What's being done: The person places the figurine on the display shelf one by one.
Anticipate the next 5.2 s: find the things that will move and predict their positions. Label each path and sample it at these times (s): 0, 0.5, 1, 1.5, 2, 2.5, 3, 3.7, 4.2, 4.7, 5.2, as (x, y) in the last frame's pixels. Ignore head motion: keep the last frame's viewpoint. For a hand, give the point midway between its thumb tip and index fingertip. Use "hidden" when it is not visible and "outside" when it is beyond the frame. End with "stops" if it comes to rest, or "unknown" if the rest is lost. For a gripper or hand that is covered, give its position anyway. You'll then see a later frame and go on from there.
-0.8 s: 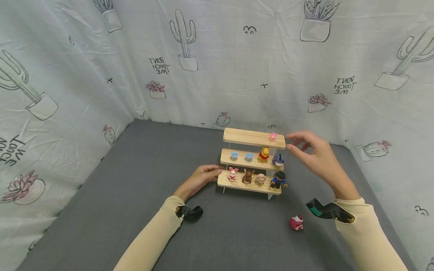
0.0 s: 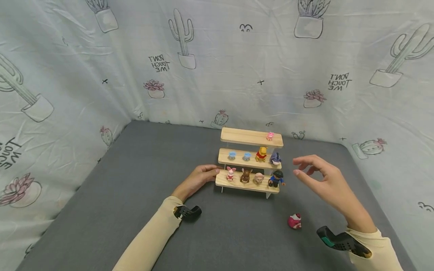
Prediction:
round magenta and white figurine: (294, 221) (294, 221) (294, 221) (294, 221) (294, 221) (294, 221) (294, 222) (294, 221) (294, 216) (292, 208) (292, 200)
right hand: (294, 170) (294, 181) (296, 194) (298, 203) (296, 214) (293, 221) (291, 222) (292, 223) (292, 217) (291, 210) (290, 202)

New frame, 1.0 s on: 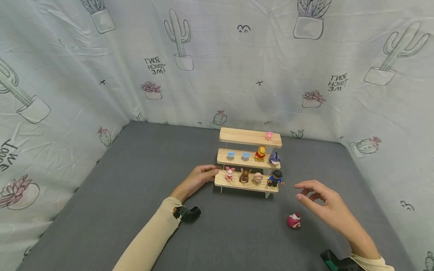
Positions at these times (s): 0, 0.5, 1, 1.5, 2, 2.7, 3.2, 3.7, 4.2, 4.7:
round magenta and white figurine: (294, 221) (294, 221) (294, 221) (294, 221) (293, 221) (293, 220) (293, 215) (291, 208) (291, 200) (290, 192)
right hand: (295, 193) (298, 203) (295, 213) (293, 220) (290, 222) (291, 223) (291, 217) (290, 209) (289, 202) (290, 195)

